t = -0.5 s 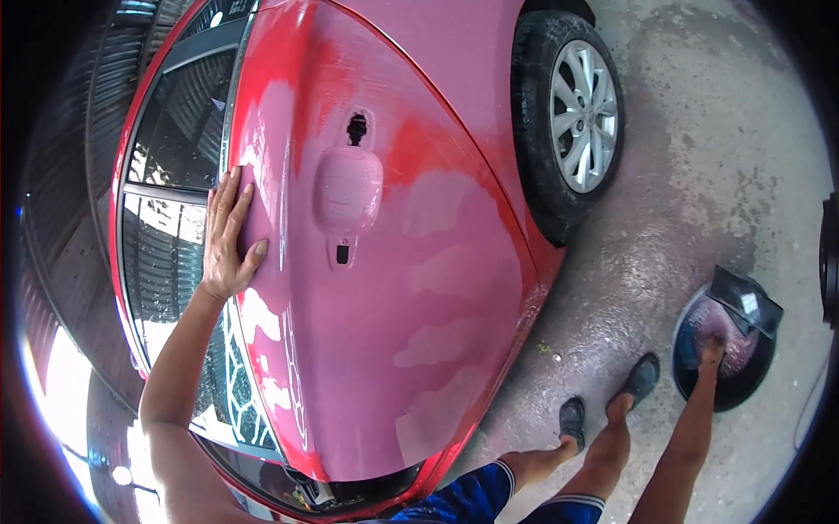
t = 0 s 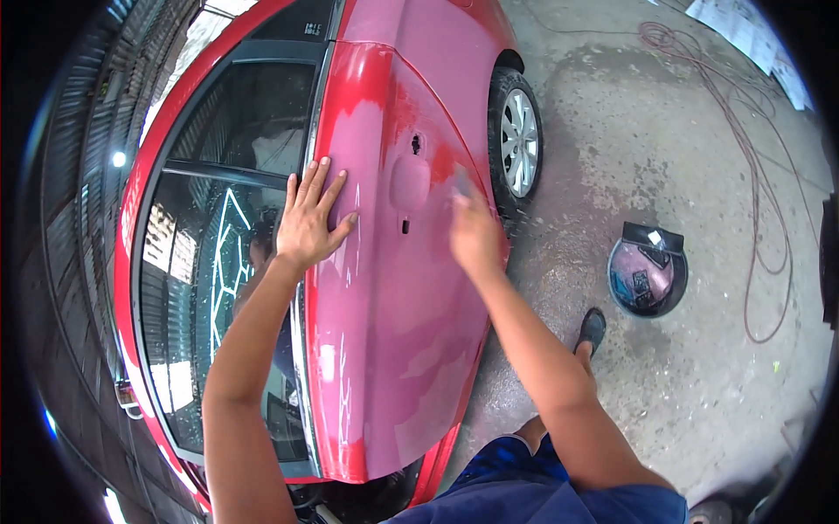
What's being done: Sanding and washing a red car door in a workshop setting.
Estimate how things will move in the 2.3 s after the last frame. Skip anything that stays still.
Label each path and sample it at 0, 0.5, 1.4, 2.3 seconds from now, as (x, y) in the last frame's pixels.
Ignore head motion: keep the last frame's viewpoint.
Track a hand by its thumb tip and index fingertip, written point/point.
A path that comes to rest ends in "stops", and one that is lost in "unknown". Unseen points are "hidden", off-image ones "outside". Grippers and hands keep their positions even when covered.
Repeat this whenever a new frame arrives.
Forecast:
small gray sandpaper piece: (463, 181) (391, 198) (438, 153) (418, 203)
right hand: (460, 197)/(465, 173) (388, 203)/(407, 181) (428, 175)/(437, 162) (419, 229)/(422, 204)

